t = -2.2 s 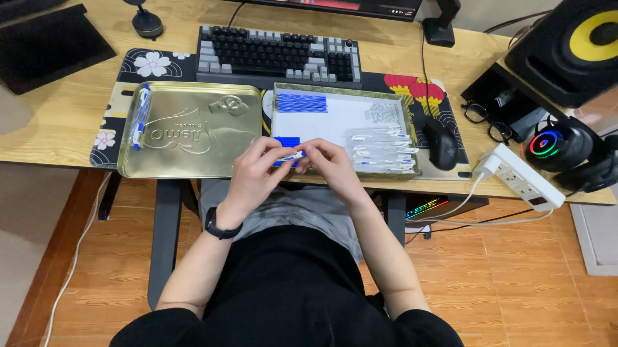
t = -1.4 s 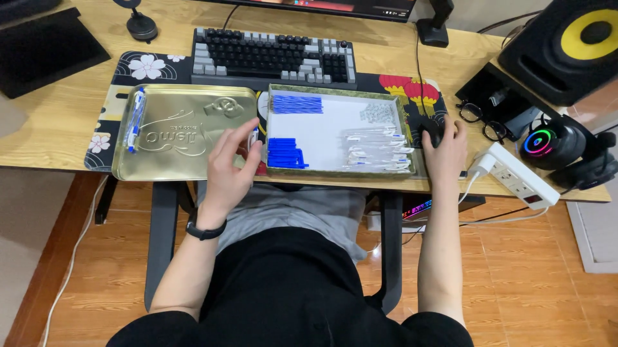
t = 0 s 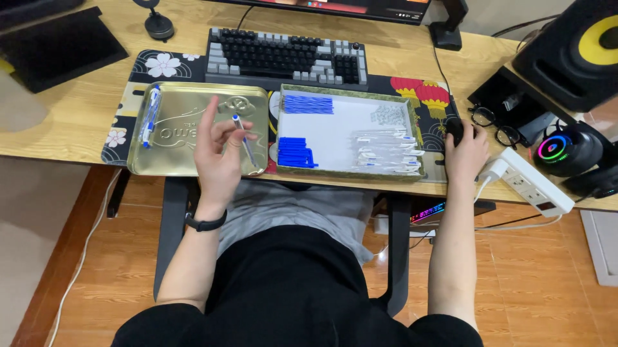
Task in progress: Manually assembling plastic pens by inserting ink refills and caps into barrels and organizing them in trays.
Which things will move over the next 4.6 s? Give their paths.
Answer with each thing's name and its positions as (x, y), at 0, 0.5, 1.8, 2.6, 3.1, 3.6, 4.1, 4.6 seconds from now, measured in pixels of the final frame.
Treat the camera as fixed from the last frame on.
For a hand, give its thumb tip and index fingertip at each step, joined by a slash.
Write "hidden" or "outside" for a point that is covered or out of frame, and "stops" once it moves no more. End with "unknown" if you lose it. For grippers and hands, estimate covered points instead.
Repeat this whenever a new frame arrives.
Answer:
white and blue pen: (244, 141) (106, 87) (196, 96) (172, 91) (168, 87) (159, 85) stops
left hand: (241, 129)/(212, 97) (117, 85)/(110, 81) (192, 99)/(192, 105) (171, 102)/(180, 108) (168, 94)/(172, 97) (157, 100)/(162, 102) stops

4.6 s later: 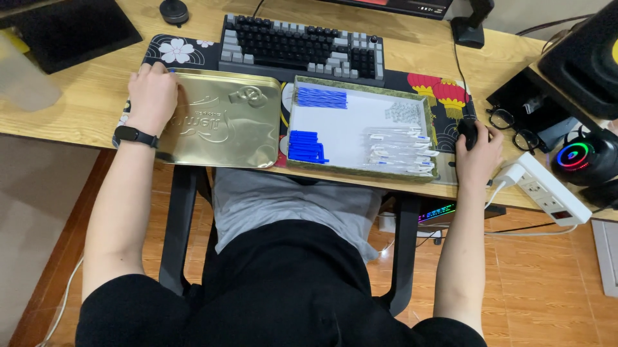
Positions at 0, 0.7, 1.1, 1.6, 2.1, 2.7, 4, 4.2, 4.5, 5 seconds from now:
clear and white pen barrel: hidden hidden hidden hidden hidden (414, 151) (315, 126) (314, 127) (310, 129) (315, 127)
left hand: (168, 85)/(172, 87) (212, 87)/(207, 91) (239, 94)/(256, 76) (252, 105)/(264, 96) (255, 108)/(267, 103) (254, 110)/(265, 109) (308, 131)/(317, 124) (305, 131)/(314, 124) (305, 134)/(312, 126) (310, 131)/(317, 126)
right hand: (463, 137)/(475, 123) (462, 137)/(474, 124) (404, 131)/(402, 128) (419, 135)/(419, 131) (424, 144)/(426, 137) (431, 158)/(431, 148) (395, 105)/(391, 112) (390, 109)/(387, 108) (388, 118)/(385, 110) (383, 108)/(380, 93)

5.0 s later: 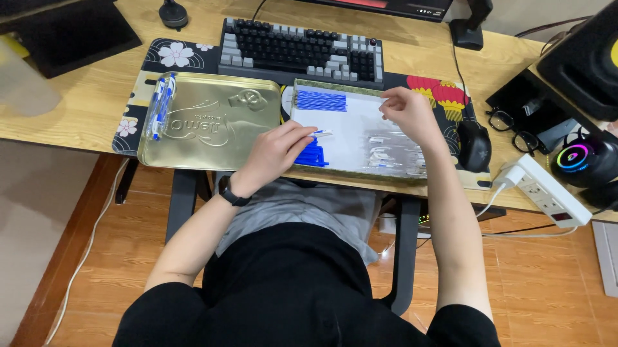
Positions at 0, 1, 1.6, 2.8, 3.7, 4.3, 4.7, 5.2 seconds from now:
clear and white pen barrel: (315, 134) (317, 163) (319, 163) (294, 142) (293, 153) (299, 171) (302, 167) (306, 165)
thin blue ink refill: hidden hidden hidden hidden (377, 160) (351, 157) stops
small metal spring: (382, 100) (339, 159) (337, 160) hidden hidden hidden hidden hidden
left hand: (310, 138)/(317, 132) (317, 165)/(325, 158) (319, 167)/(326, 160) (292, 148)/(298, 138) (299, 156)/(309, 137) (320, 174)/(323, 165) (319, 167)/(322, 162) (321, 167)/(325, 161)
right hand: (383, 114)/(380, 98) (345, 156)/(340, 154) (342, 159)/(339, 151) (324, 106)/(323, 102) (367, 162)/(373, 154) (357, 155)/(375, 144) (373, 153)/(376, 149) (371, 155)/(365, 152)

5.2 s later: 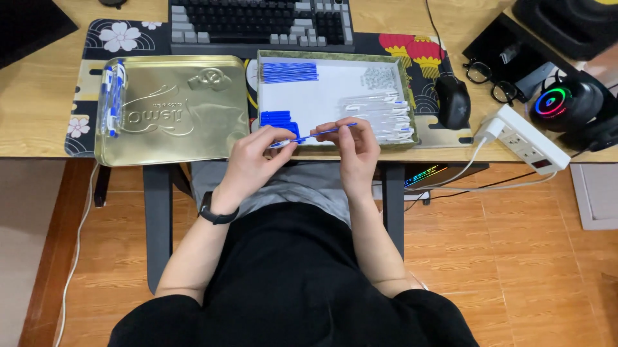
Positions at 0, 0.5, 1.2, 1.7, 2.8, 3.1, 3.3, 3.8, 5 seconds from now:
clear and white pen barrel: (278, 145) (278, 137) (260, 127) (260, 126) (280, 146) (279, 147) (282, 148) (277, 146) (280, 152)
thin blue ink refill: (324, 132) (301, 131) hidden hidden hidden hidden hidden hidden hidden
left hand: (295, 144)/(297, 138) (289, 140)/(295, 130) (271, 128)/(274, 116) (272, 128)/(274, 117) (293, 147)/(297, 141) (294, 147)/(296, 142) (296, 150)/(296, 144) (293, 146)/(293, 141) (298, 149)/(302, 142)
right hand: (345, 126)/(338, 123) (305, 136)/(303, 124) (281, 111)/(278, 110) (289, 101)/(287, 100) (309, 144)/(307, 136) (309, 147)/(305, 138) (308, 147)/(302, 140) (315, 141)/(309, 136) (309, 152)/(305, 146)

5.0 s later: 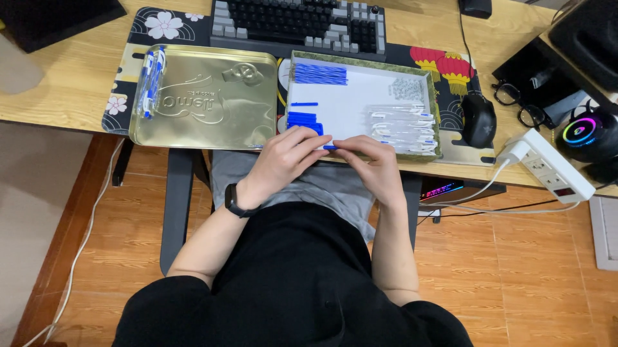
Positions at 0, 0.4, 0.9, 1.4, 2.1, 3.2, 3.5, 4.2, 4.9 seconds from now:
clear and white pen barrel: (307, 147) (315, 151) (326, 159) (322, 144) (324, 151) (324, 144) (324, 146) (327, 149) (328, 143)
left hand: (326, 147)/(331, 140) (329, 153)/(334, 144) (332, 165)/(345, 143) (319, 145)/(320, 139) (323, 149)/(323, 145) (319, 142)/(321, 138) (320, 143)/(320, 142) (322, 148)/(324, 145) (323, 146)/(329, 138)
right hand: (335, 151)/(332, 145) (336, 154)/(331, 149) (332, 163)/(330, 160) (343, 151)/(341, 143) (351, 154)/(332, 148) (358, 140)/(327, 138) stops

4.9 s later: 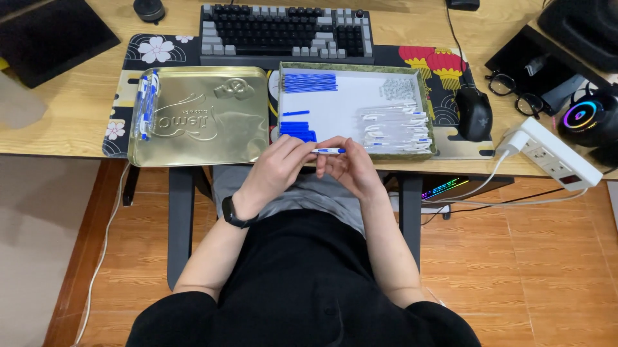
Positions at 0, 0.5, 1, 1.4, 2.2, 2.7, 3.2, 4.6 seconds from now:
clear and white pen barrel: (320, 150) (316, 155) (320, 154) (318, 154) (320, 157) (315, 149) (201, 99) (164, 105)
left hand: (313, 154)/(318, 146) (310, 153)/(314, 147) (310, 153)/(315, 150) (314, 157)/(318, 149) (313, 158)/(320, 149) (307, 149)/(311, 144) (201, 105)/(200, 93) (163, 109)/(162, 104)
right hand: (350, 141)/(319, 145) (343, 147)/(321, 150) (353, 139)/(320, 149) (346, 143)/(325, 151) (352, 150)/(327, 155) (365, 137)/(327, 134) (363, 140)/(334, 141) (354, 143)/(329, 147)

